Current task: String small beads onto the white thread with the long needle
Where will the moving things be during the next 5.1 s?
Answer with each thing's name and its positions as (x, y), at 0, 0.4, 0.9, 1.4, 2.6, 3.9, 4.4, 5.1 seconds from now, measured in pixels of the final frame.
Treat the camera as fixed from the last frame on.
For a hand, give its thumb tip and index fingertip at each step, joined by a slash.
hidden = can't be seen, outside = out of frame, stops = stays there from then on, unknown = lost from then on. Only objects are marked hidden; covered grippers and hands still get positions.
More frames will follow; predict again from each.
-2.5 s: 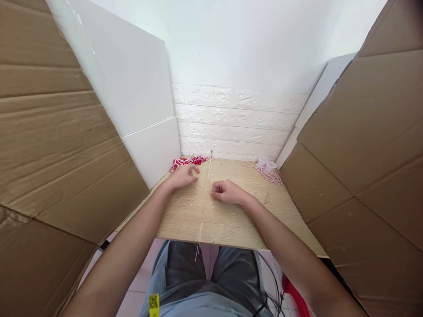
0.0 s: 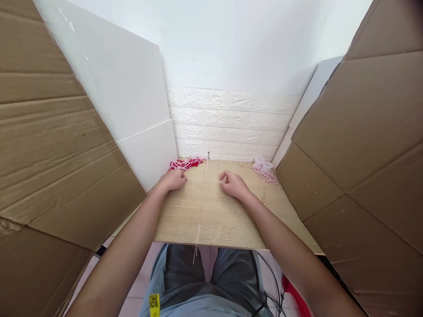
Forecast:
left hand: (185, 181)/(184, 182) (181, 180)/(180, 179) (201, 185)/(202, 185) (201, 187)/(201, 189) (198, 184)/(196, 188) (195, 183)/(190, 186) (196, 180)/(190, 186) (208, 187)/(206, 176)
right hand: (224, 184)/(222, 180) (233, 183)/(231, 181) (212, 187)/(210, 185) (211, 189)/(211, 189) (213, 188)/(214, 192) (214, 186)/(215, 189) (217, 183)/(216, 184) (212, 182)/(209, 176)

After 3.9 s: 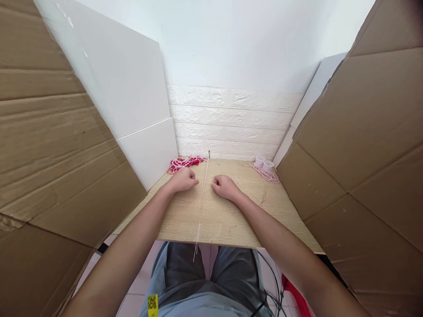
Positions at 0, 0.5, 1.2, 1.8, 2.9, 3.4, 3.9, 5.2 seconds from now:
left hand: (195, 181)/(190, 185) (196, 179)/(190, 184) (209, 185)/(207, 175) (212, 179)/(212, 165) (204, 175)/(196, 185) (201, 185)/(196, 187) (203, 176)/(199, 179) (203, 200)/(211, 202)
right hand: (214, 185)/(215, 188) (217, 182)/(216, 183) (213, 181)/(210, 174) (210, 184)/(207, 168) (250, 158)/(247, 152) (238, 179)/(238, 178) (240, 180)/(245, 182) (239, 161)/(236, 163)

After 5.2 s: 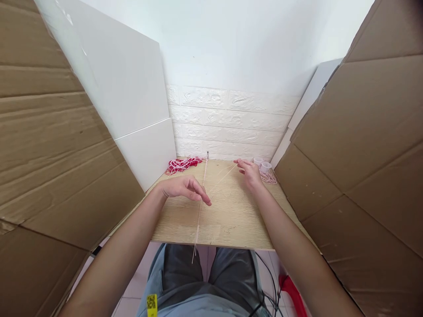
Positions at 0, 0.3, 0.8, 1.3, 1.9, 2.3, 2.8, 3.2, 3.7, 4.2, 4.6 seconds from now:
left hand: (202, 201)/(210, 203) (206, 194)/(212, 196) (206, 188)/(213, 190) (205, 197)/(211, 199) (204, 193)/(209, 196) (200, 189)/(205, 191) (200, 177)/(203, 178) (201, 185)/(198, 186) (197, 196)/(199, 192) (201, 195)/(200, 196) (190, 174)/(188, 175)
right hand: (238, 162)/(235, 164) (234, 172)/(234, 170) (214, 191)/(208, 182) (222, 177)/(215, 173) (208, 196)/(201, 186) (208, 191)/(208, 191) (216, 201)/(219, 200) (214, 203)/(215, 203) (210, 199)/(211, 200) stops

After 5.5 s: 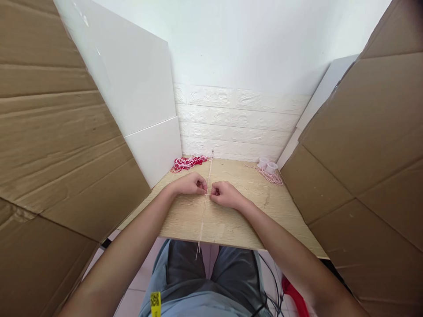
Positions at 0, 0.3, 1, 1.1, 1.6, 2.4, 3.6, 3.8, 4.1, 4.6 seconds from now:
left hand: (206, 194)/(206, 193) (205, 194)/(205, 194) (203, 193)/(203, 194) (203, 193)/(203, 193) (202, 188)/(201, 188) (187, 168)/(187, 169) (203, 193)/(204, 192) (203, 195)/(205, 192) (203, 192)/(203, 192) (200, 180)/(199, 180)

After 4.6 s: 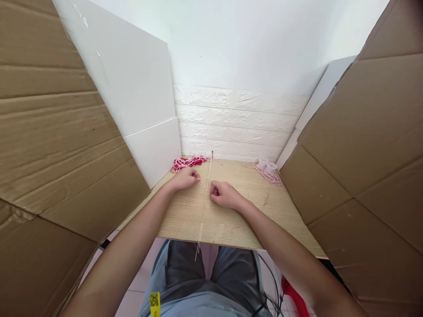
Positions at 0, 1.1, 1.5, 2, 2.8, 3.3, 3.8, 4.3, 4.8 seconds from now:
left hand: (199, 181)/(199, 181) (204, 194)/(204, 193) (203, 190)/(202, 190) (197, 182)/(197, 182) (188, 178)/(189, 178) (186, 178)/(187, 177) (187, 176)/(187, 176) (200, 179)/(198, 177) (199, 178)/(199, 177)
right hand: (215, 196)/(212, 195) (214, 196)/(212, 195) (214, 195)/(212, 194) (216, 193)/(214, 193) (215, 190)/(213, 186) (219, 191)/(220, 190) (240, 197)/(237, 192) (219, 191)/(219, 191) (234, 194)/(230, 188)

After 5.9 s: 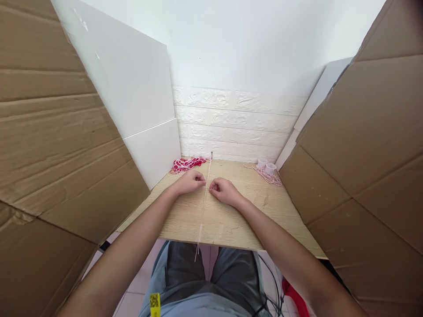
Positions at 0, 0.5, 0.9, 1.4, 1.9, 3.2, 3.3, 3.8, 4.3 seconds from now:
left hand: (205, 183)/(205, 186) (205, 184)/(204, 187) (201, 183)/(199, 187) (200, 182)/(196, 184) (198, 179)/(195, 182) (200, 181)/(198, 186) (202, 182)/(200, 185) (205, 183)/(206, 180) (207, 183)/(208, 185)
right hand: (212, 190)/(211, 190) (209, 190)/(210, 189) (213, 190)/(212, 191) (216, 190)/(215, 191) (218, 188)/(216, 189) (219, 185)/(217, 182) (218, 185)/(214, 179) (214, 189)/(207, 181) (212, 181)/(212, 190)

